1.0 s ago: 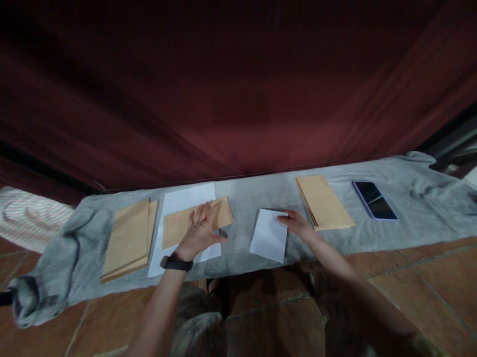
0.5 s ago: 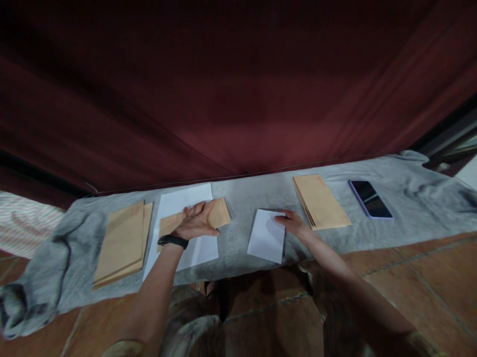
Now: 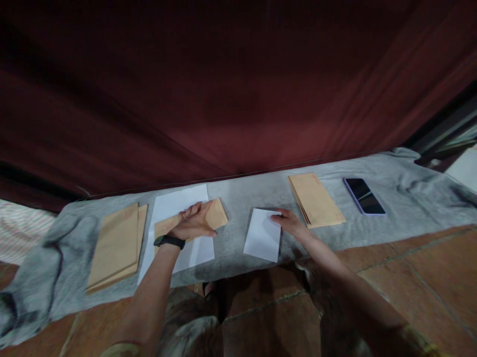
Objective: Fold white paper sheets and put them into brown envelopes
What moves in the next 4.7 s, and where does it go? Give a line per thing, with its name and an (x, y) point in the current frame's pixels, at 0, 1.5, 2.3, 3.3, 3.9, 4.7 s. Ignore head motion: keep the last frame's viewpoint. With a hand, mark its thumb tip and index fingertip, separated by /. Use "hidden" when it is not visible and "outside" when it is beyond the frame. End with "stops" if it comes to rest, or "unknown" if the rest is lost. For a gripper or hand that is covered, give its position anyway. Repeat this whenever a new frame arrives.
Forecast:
folded white paper: (263, 234) hidden (272, 230) (276, 238) (273, 217) (267, 215)

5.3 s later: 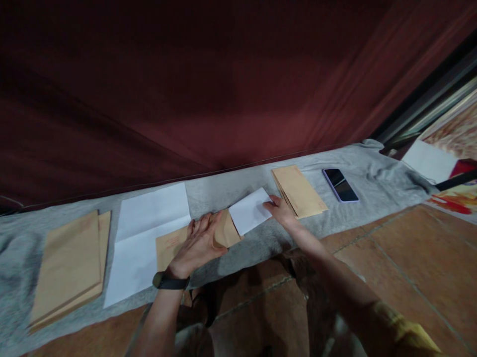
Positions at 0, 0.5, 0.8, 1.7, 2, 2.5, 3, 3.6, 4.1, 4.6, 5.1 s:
folded white paper: (251, 211) (251, 213) (251, 213) (252, 215) (252, 215) (252, 214) (250, 214) (248, 215) (246, 217) (241, 221) (235, 225)
left hand: (223, 248)/(220, 213) (223, 248)/(222, 214) (223, 248)/(222, 213) (223, 248)/(223, 213) (223, 248)/(224, 214) (224, 248)/(225, 217) (224, 247)/(229, 219) stops
right hand: (264, 205)/(264, 206) (262, 210)/(262, 200) (259, 212)/(255, 197) (242, 233)/(234, 224) (242, 233)/(234, 224) (246, 225)/(239, 215) (243, 228)/(252, 202) (251, 218)/(254, 199) (264, 210)/(257, 199) (261, 213)/(251, 204) (256, 218)/(246, 207)

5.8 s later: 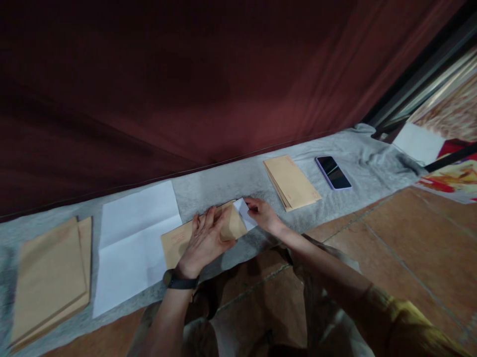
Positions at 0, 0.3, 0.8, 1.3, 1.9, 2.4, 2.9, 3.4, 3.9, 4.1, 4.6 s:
left hand: (231, 241)/(228, 211) (231, 240)/(228, 207) (233, 240)/(230, 205) (232, 239)/(229, 204) (232, 238)/(230, 204) (232, 238)/(232, 207) (230, 239)/(232, 213) (230, 240)/(232, 214) (230, 240)/(233, 213) (230, 240)/(233, 214) (238, 240)/(243, 221)
right hand: (251, 213)/(240, 205) (248, 214)/(244, 211) (244, 218)/(244, 220) (244, 220)/(242, 222) (242, 221)/(242, 224) (243, 223)/(243, 225) (245, 227)/(245, 228) (246, 225)/(246, 228) (246, 226)/(247, 229) (245, 226)/(246, 230) (246, 221)/(248, 229)

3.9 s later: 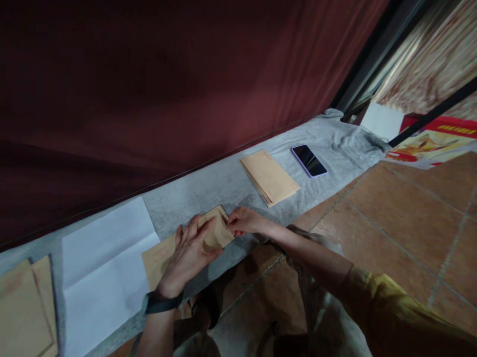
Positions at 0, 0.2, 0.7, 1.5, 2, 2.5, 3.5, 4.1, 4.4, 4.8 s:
brown envelope: (189, 248) (189, 248) (190, 250) (190, 251) (190, 251) (190, 251) (208, 208) stops
left hand: (215, 248)/(214, 220) (215, 248)/(215, 221) (223, 247)/(226, 226) (244, 254)/(236, 230) (250, 264)/(243, 248) (249, 263)/(242, 240) (218, 241)/(212, 223) (222, 246)/(226, 239) stops
right hand: (229, 230)/(231, 234) (229, 231)/(230, 234) (229, 225)/(232, 233) (221, 210)/(220, 208) (209, 243)/(197, 238) (212, 227)/(203, 216) (234, 212)/(238, 212) (239, 224)/(230, 209) (236, 232)/(229, 223) (242, 230)/(237, 230)

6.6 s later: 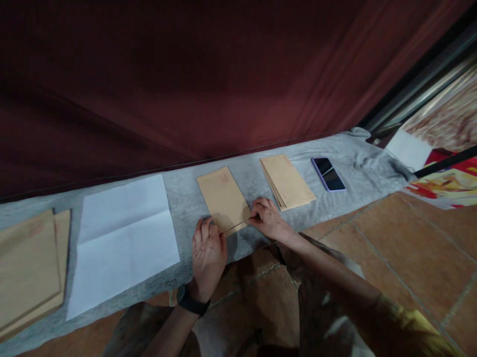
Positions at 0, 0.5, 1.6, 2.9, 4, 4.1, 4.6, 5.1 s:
left hand: (222, 235)/(223, 232) (242, 245)/(248, 226) (245, 257)/(249, 235) (249, 258)/(230, 234) (237, 260)/(227, 236) (238, 260)/(230, 235) (242, 258)/(236, 232) (246, 256)/(233, 232)
right hand: (252, 220)/(252, 218) (252, 220)/(252, 217) (235, 258)/(228, 234) (246, 251)/(243, 223) (235, 267)/(230, 237) (236, 265)/(230, 236) (244, 256)/(237, 231) (249, 248)/(242, 225)

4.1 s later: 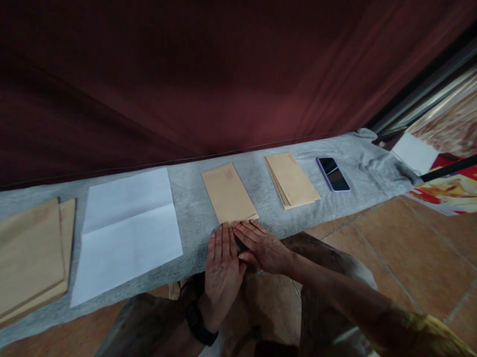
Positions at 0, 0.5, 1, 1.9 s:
left hand: (240, 256)/(233, 230) (244, 254)/(239, 227) (248, 253)/(236, 228) (255, 249)/(249, 224)
right hand: (239, 260)/(233, 231) (246, 251)/(240, 227) (252, 244)/(245, 221) (253, 244)/(248, 221)

